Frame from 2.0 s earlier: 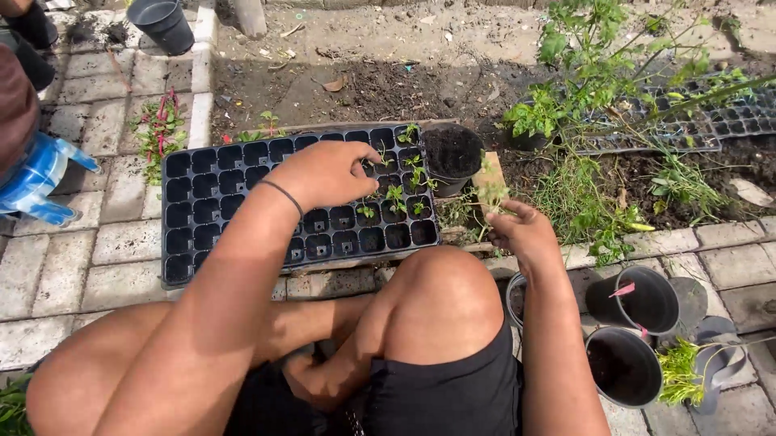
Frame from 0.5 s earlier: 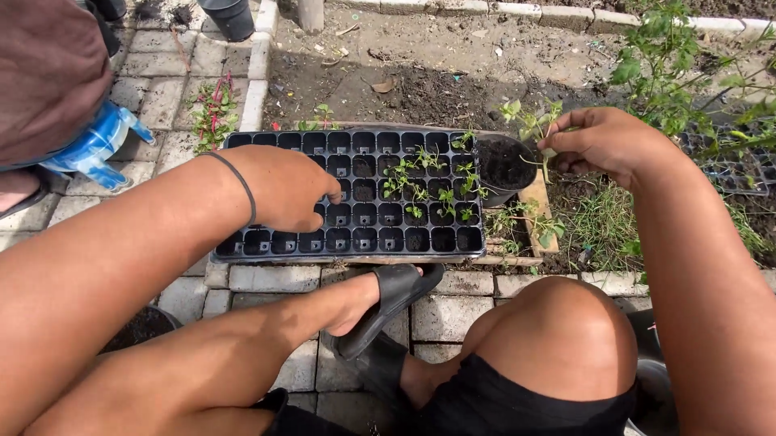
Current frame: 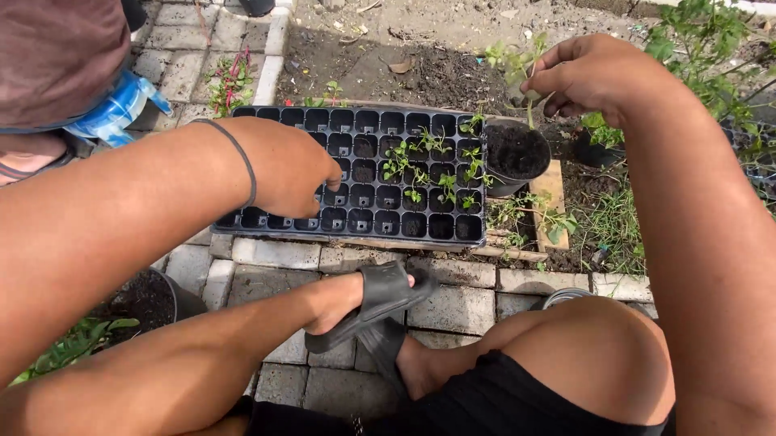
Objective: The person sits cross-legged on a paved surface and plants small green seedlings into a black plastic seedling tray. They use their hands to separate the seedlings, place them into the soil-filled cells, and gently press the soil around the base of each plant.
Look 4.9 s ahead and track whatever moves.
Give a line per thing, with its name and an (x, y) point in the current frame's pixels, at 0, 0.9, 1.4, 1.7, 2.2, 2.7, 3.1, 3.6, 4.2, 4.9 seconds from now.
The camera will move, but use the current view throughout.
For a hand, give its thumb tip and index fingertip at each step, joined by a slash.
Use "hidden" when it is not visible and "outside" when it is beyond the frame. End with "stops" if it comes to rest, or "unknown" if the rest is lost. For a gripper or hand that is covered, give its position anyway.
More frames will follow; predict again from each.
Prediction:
long leafy green stem cutting: (524, 79) (485, 160) (435, 149) (423, 160) (427, 181) (423, 186) (419, 188) (418, 191) (416, 186) (448, 185)
small green seedling sprig: hidden hidden hidden hidden hidden hidden hidden hidden (434, 154) (451, 159)
left hand: (304, 205)/(327, 188) (395, 181)/(398, 192) (398, 154)/(405, 171) (396, 156)/(406, 156) (397, 174)/(399, 176) (391, 175)/(398, 179) (393, 171)/(402, 178) (397, 169)/(403, 175) (395, 161)/(406, 170) (431, 178)/(433, 180)
right hand: (531, 88)/(535, 85) (478, 168)/(481, 174) (426, 161)/(424, 155) (421, 171)/(418, 161) (448, 198)/(425, 160) (415, 196)/(409, 176) (411, 192)/(410, 181) (410, 185)/(410, 169) (411, 173)/(413, 167) (441, 178)/(440, 177)

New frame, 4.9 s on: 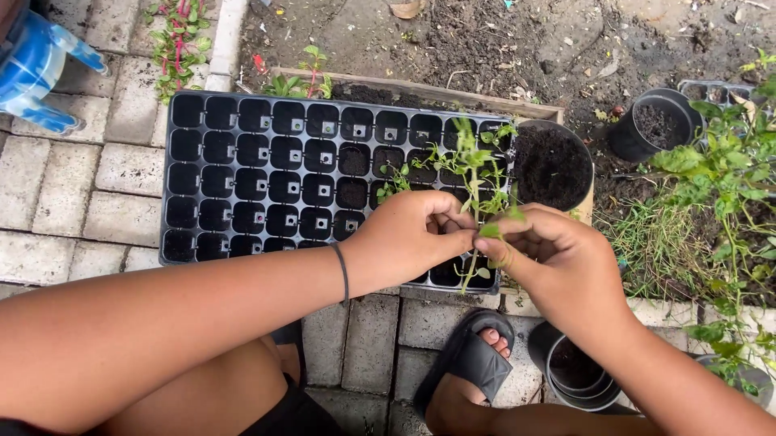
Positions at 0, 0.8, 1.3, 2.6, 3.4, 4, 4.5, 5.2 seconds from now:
long leafy green stem cutting: (474, 200) hidden hidden hidden (526, 255) stops
small green seedling sprig: (500, 220) (466, 207) (394, 194) (410, 220) (378, 208) (368, 207) (359, 207) (362, 211)
left hand: (469, 243)/(469, 238) (465, 234)/(468, 196) (400, 213)/(403, 202) (410, 238)/(418, 211) (375, 225)/(387, 196) (367, 226)/(380, 196) (356, 224)/(373, 193) (359, 226)/(372, 195)
right hand: (483, 248)/(482, 244) (466, 237)/(466, 225) (483, 210)/(473, 185) (431, 253)/(427, 236) (514, 178)/(509, 159) (530, 191)/(532, 183) (532, 194)/(538, 188) (521, 189)/(520, 181)

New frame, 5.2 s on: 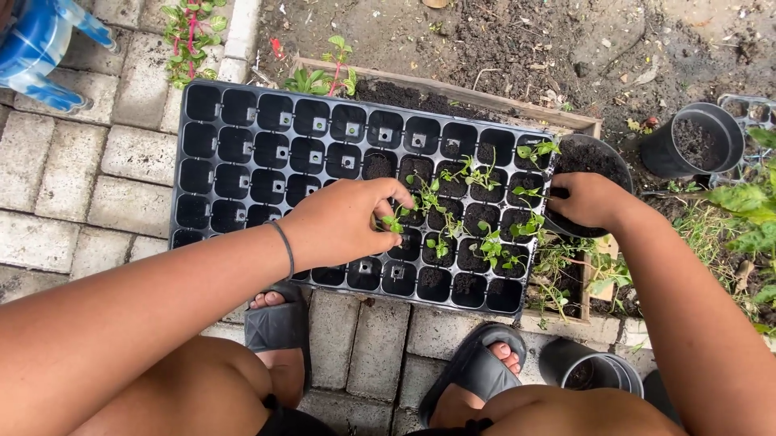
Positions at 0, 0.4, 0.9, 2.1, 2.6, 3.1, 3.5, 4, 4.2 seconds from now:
small green seedling sprig: (393, 222) (389, 223) (390, 224) (396, 219) (393, 220) (411, 237) stops
clump of dark soil: hidden hidden hidden hidden hidden (602, 179) (542, 198) (439, 254) (431, 250)
left hand: (389, 239)/(403, 205) (386, 239)/(400, 205) (393, 239)/(403, 214) (392, 236)/(403, 228) (392, 234)/(392, 227) (402, 242)/(406, 240) (403, 241)/(406, 234) (411, 237)/(397, 236) (408, 238)/(395, 236)
right hand: (549, 202)/(547, 192) (543, 207)/(544, 192) (551, 189)/(549, 177) (585, 225)/(553, 200) (556, 218)/(547, 200) (597, 177)/(593, 166) (546, 199)/(533, 180) (429, 254)/(429, 237) (426, 249)/(426, 231)

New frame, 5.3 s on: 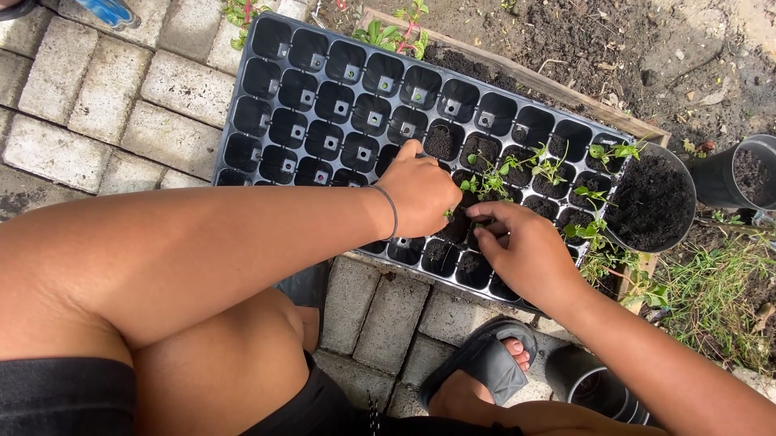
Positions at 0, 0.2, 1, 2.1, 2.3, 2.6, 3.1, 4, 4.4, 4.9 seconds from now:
left hand: (443, 213)/(440, 207) (444, 214)/(442, 207) (440, 215)/(432, 217) (447, 212)/(437, 209) (446, 213)/(439, 209) (446, 215)/(440, 210) (447, 219)/(435, 210) (410, 212)/(428, 217) (415, 215)/(429, 225) (401, 223)/(430, 221)
right hand: (487, 239)/(474, 215) (458, 257)/(455, 245) (619, 184)/(625, 162) (474, 272)/(454, 246) (473, 267)/(453, 232) (477, 265)/(461, 228) (472, 267)/(456, 229) (477, 268)/(458, 232) (477, 271)/(458, 234) (481, 262)/(470, 221)

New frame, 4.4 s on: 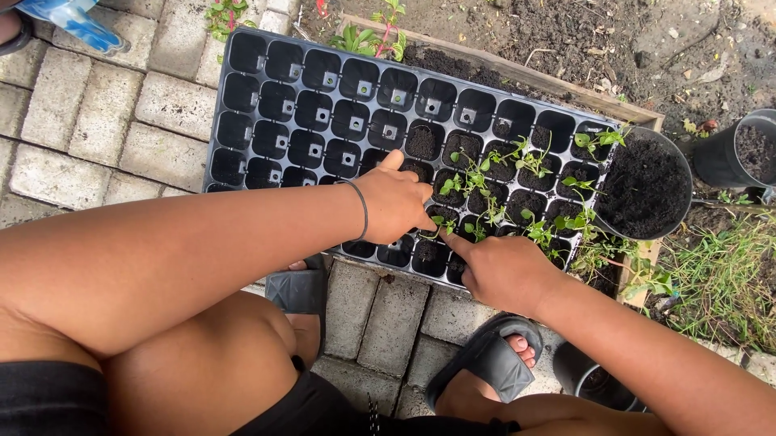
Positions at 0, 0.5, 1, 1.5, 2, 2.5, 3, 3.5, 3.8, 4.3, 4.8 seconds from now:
left hand: (410, 219)/(425, 228) (397, 228)/(426, 224) (402, 224)/(430, 214) (402, 224)/(432, 213) (405, 228)/(427, 215) (402, 236)/(428, 238) (394, 233)/(428, 232) (387, 233)/(433, 233) (399, 228)/(423, 225) (398, 223)/(432, 219) (398, 220)/(429, 211)
right hand: (472, 272)/(452, 236) (476, 262)/(463, 222) (467, 260)/(453, 221) (469, 256)/(456, 228) (452, 234)/(451, 219) (456, 237)/(451, 220) (451, 234)/(452, 222) (451, 235)/(452, 221) (467, 250)/(462, 214) (472, 273)/(456, 241) (469, 259)/(457, 221)

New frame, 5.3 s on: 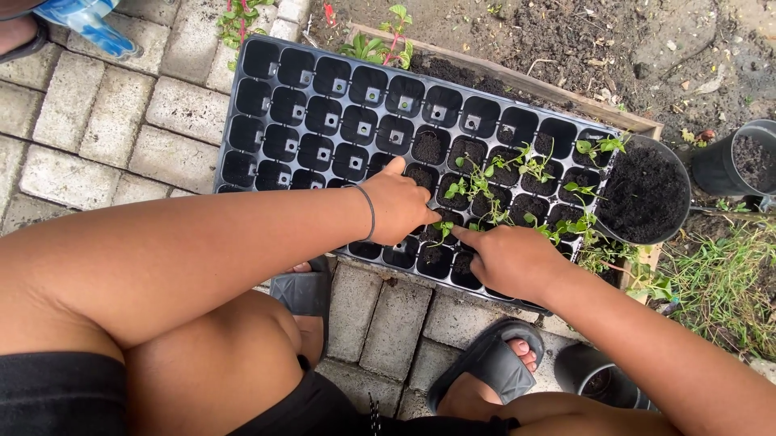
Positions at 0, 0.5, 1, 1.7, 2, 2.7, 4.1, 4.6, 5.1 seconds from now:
long leafy green stem cutting: hidden hidden hidden hidden hidden hidden (587, 281) (590, 251) (614, 217)
left hand: (400, 223)/(432, 217) (401, 227)/(432, 218) (400, 231)/(428, 232) (398, 232)/(430, 230) (395, 231)/(428, 226) (407, 198)/(423, 210) (590, 279)/(572, 249) (599, 247)/(589, 237) (613, 266)/(607, 249)
right hand: (480, 262)/(461, 233) (479, 269)/(451, 237) (485, 266)/(460, 233) (480, 263)/(458, 231) (478, 261)/(455, 231) (633, 188)/(616, 155) (588, 299)/(586, 282) (599, 300)/(592, 286) (612, 296)/(606, 276)

